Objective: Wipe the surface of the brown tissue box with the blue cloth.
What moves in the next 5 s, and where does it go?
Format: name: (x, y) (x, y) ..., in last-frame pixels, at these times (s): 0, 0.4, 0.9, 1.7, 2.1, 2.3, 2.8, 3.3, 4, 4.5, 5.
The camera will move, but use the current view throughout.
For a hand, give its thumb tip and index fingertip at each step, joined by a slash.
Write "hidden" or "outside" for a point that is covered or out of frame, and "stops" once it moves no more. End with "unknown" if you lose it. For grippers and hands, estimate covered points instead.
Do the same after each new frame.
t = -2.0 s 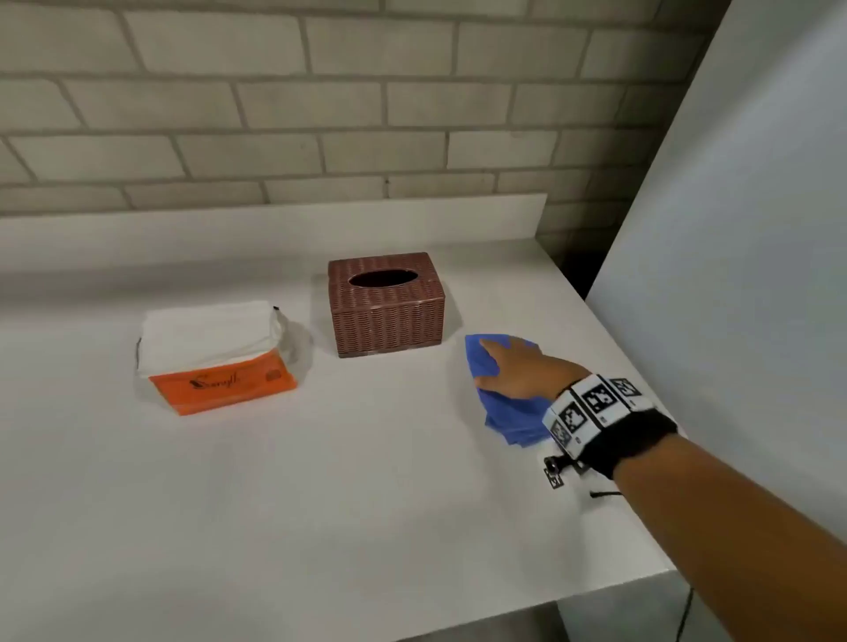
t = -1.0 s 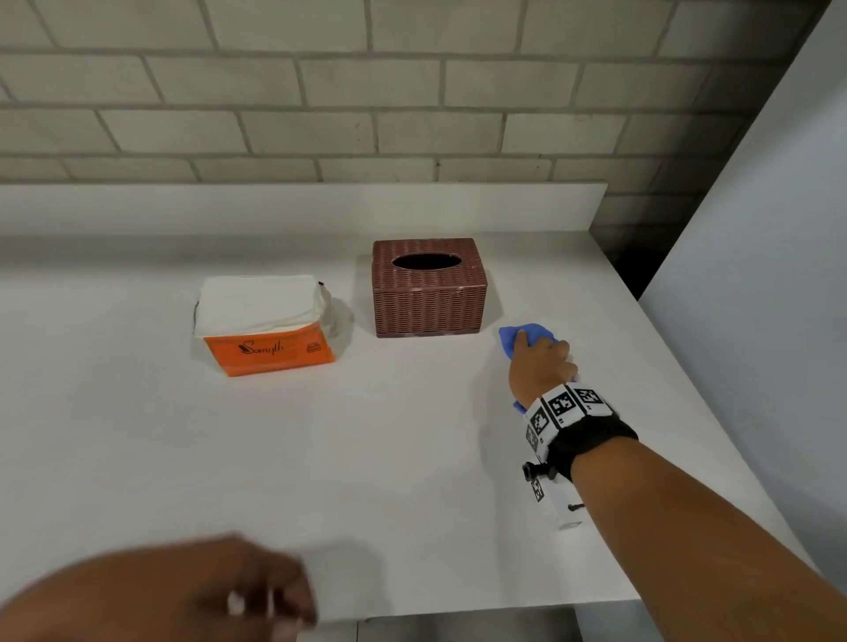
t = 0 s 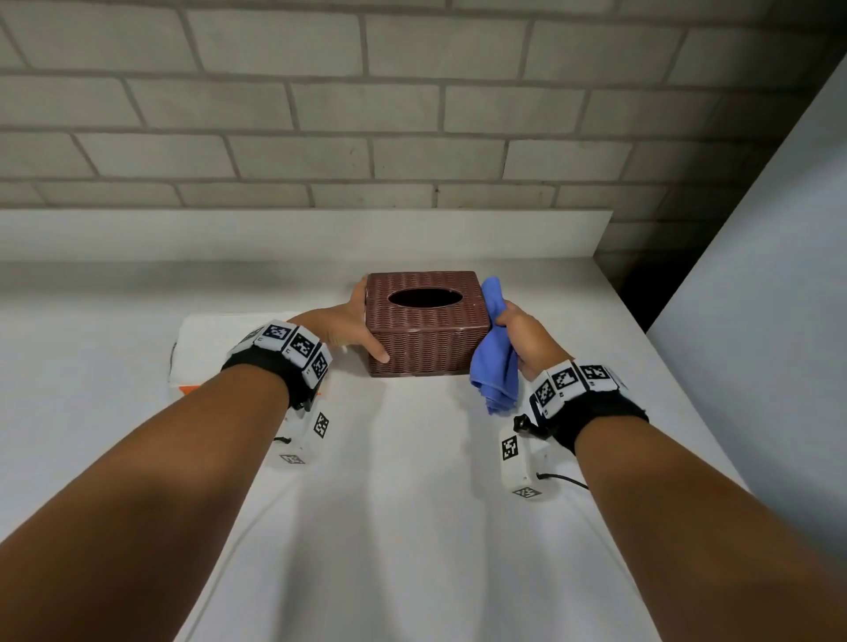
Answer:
blue cloth: (494, 352) (499, 335) (503, 315) (477, 322) (448, 320) (463, 320) (474, 318) (503, 335) (491, 324) (486, 315) (483, 318)
brown woven tissue box: (426, 323) (434, 320) (435, 325) (429, 331) (446, 331) (434, 332) (433, 326) (424, 307) (439, 316) stops
left hand: (383, 369)/(369, 278) (425, 325)/(413, 294) (401, 274)/(421, 301) (399, 281)/(419, 309) (403, 274)/(422, 303) (396, 283)/(413, 311) (402, 275)/(418, 306) (370, 264)/(408, 289) (440, 261)/(418, 265) (415, 274)/(422, 276) (406, 271)/(419, 269)
right hand: (493, 316)/(475, 321) (506, 281)/(470, 303) (519, 260)/(521, 254) (439, 297)/(450, 256) (408, 302)/(433, 260) (414, 296)/(446, 257) (435, 295)/(458, 256) (506, 277)/(470, 290) (499, 269)/(503, 256) (456, 284)/(481, 242) (489, 265)/(477, 273)

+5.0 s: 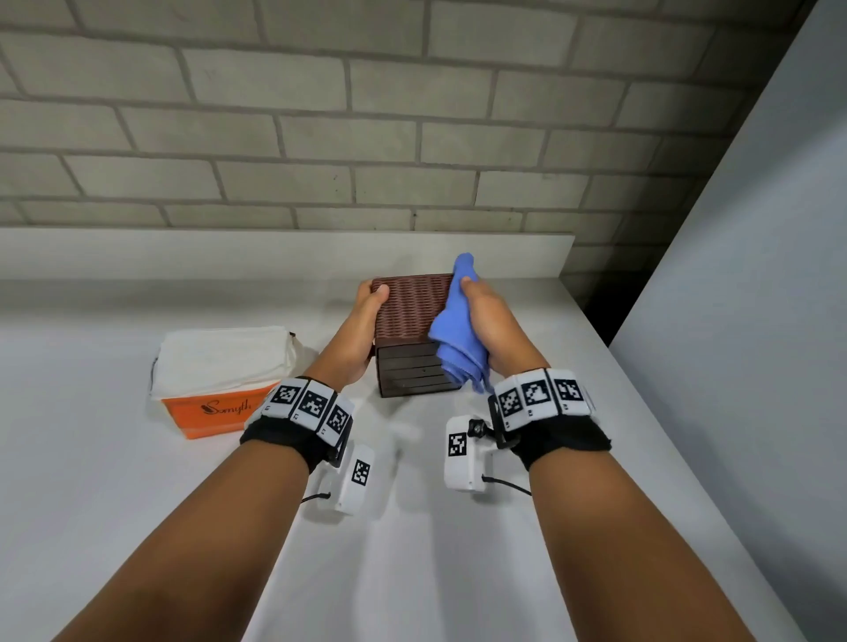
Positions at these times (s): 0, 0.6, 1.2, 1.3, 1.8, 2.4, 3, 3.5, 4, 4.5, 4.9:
blue cloth: (458, 330) (423, 355) (388, 349) (403, 349) (424, 353) (436, 348) (471, 337) (451, 338) (443, 346) (488, 384) (467, 381)
brown woven tissue box: (417, 334) (382, 337) (336, 339) (347, 337) (367, 337) (375, 333) (387, 322) (412, 343) (414, 350) (429, 371) (420, 378)
flat brown box lid: (417, 369) (371, 375) (326, 378) (334, 375) hidden hidden (392, 367) hidden hidden hidden hidden
left hand: (386, 286)/(398, 285) (386, 275)/(366, 273) (350, 296)/(327, 306) (353, 300)/(326, 302) (368, 317)/(328, 293) (351, 318)/(358, 308) (336, 300)/(363, 296) (413, 298)/(387, 313) (412, 333)/(402, 315) (435, 403)/(371, 303) (438, 429)/(387, 298)
right hand: (462, 281)/(451, 289) (422, 292)/(424, 284) (385, 313)/(403, 282) (402, 314)/(419, 286) (428, 311)/(451, 293) (444, 296)/(445, 283) (465, 273)/(446, 287) (465, 285)/(483, 271) (455, 287)/(475, 271) (474, 325)/(466, 350) (444, 342)/(444, 319)

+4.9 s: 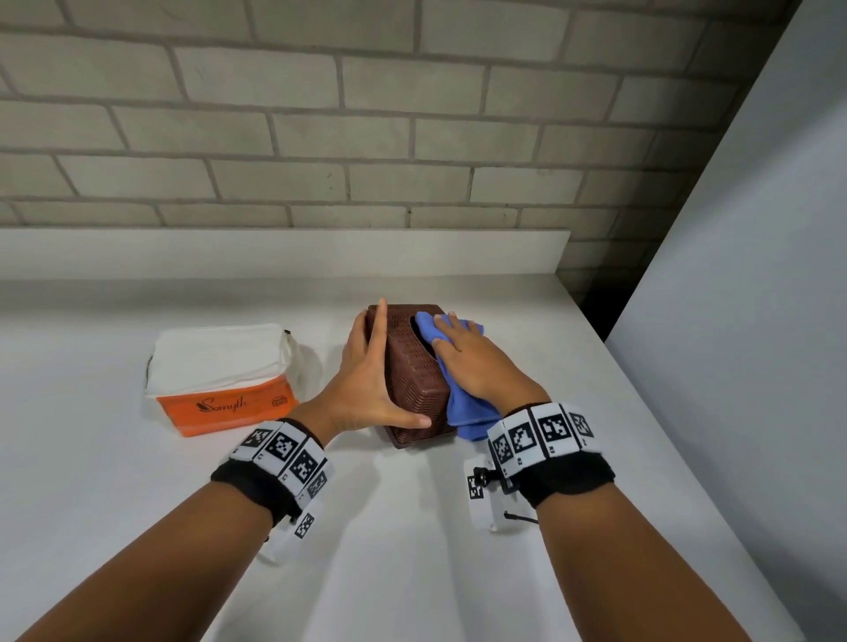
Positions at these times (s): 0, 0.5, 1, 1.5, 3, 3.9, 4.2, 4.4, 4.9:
blue cloth: (462, 377) (451, 359) (434, 354) (429, 364) (486, 377) (502, 367) (518, 361) (518, 356) (518, 343)
brown woven tissue box: (414, 375) (414, 380) (421, 383) (433, 379) (424, 375) (428, 362) (441, 382) (441, 380) (440, 374)
flat brown box lid: hidden hidden hidden hidden hidden (423, 396) (437, 410) (439, 401) (442, 377)
left hand: (432, 425)/(380, 295) (397, 400)/(340, 324) (400, 422)/(372, 325) (404, 417)/(391, 337) (412, 406)/(401, 339) (410, 322)/(385, 280) (396, 483)/(390, 303) unknown
right hand: (438, 339)/(438, 316) (423, 335)/(417, 307) (403, 330)/(386, 317) (380, 347)/(389, 317) (489, 329)/(470, 323) (499, 319)/(474, 338) (493, 324)/(483, 335) unknown

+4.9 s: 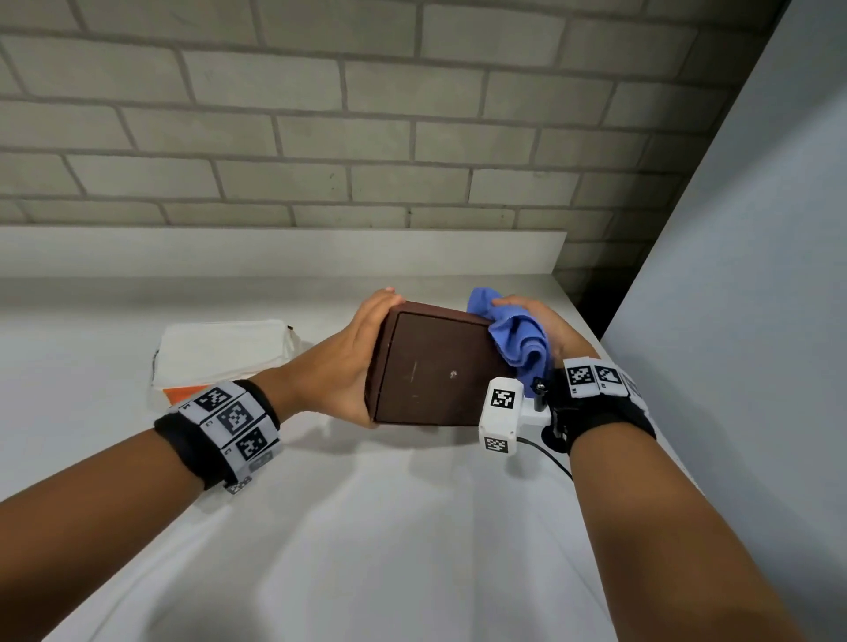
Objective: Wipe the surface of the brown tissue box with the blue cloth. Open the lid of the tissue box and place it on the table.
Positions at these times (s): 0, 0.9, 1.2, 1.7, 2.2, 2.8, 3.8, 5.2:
blue cloth: (515, 336) (447, 367) (406, 359) (449, 352) (420, 366) (486, 362) (513, 390) (513, 390)
brown woven tissue box: (439, 367) (415, 374) (426, 372) (411, 373) (422, 371) (423, 369) (399, 360) (405, 348)
flat brown box lid: (441, 369) (413, 350) (438, 347) (413, 352) (430, 346) (424, 346) (398, 334) (424, 270)
left hand: (397, 420)/(401, 297) (395, 405)/(394, 331) (398, 400)/(396, 339) (394, 408)/(390, 332) (396, 406)/(389, 332) (390, 407)/(389, 329) (374, 389)/(370, 311) (370, 382)/(351, 305)
right hand: (494, 300)/(492, 313) (412, 338)/(425, 312) (364, 336)/(368, 307) (437, 328)/(457, 304) (386, 337)/(392, 309) (492, 324)/(482, 339) (387, 383)/(369, 298) (391, 293)/(392, 198)

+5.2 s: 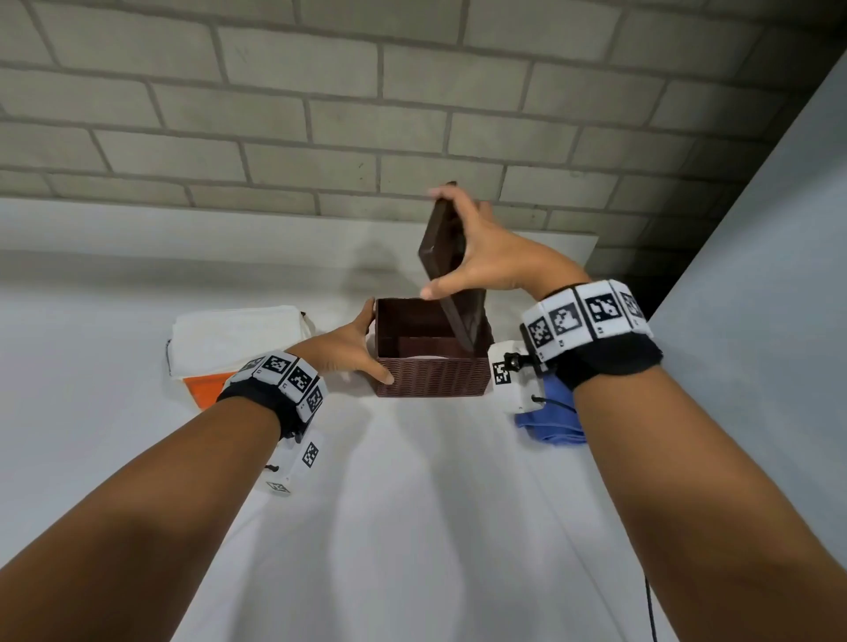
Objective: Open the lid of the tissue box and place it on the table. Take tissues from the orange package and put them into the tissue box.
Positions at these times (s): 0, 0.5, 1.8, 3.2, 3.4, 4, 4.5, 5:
flat brown box lid: (453, 269) (467, 357) (448, 441) (437, 452) stops
stack of white tissues: (238, 339) (238, 339) (238, 339) hidden hidden hidden (354, 211) (370, 258)
left hand: (392, 382)/(374, 300) (372, 399)/(356, 329) outside unknown
right hand: (424, 294)/(429, 193) (480, 381)/(519, 318) (406, 431)/(416, 383) unknown

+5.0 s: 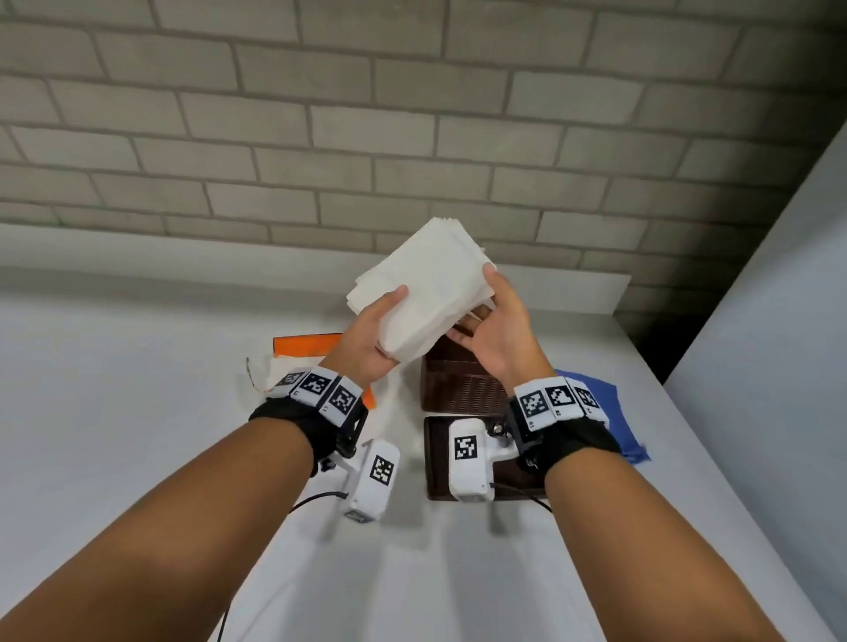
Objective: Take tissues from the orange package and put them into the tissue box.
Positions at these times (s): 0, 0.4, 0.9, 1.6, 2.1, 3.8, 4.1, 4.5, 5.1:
stack of white tissues: (422, 287) (458, 311) (478, 336) (466, 352) hidden (479, 359) stops
left hand: (411, 290)/(420, 290) (457, 302)/(453, 309) (444, 331)/(456, 327) (442, 346)/(431, 314) unknown
right hand: (479, 270)/(464, 273) (482, 289)/(485, 297) (507, 325)/(526, 323) (503, 346)/(510, 334) unknown

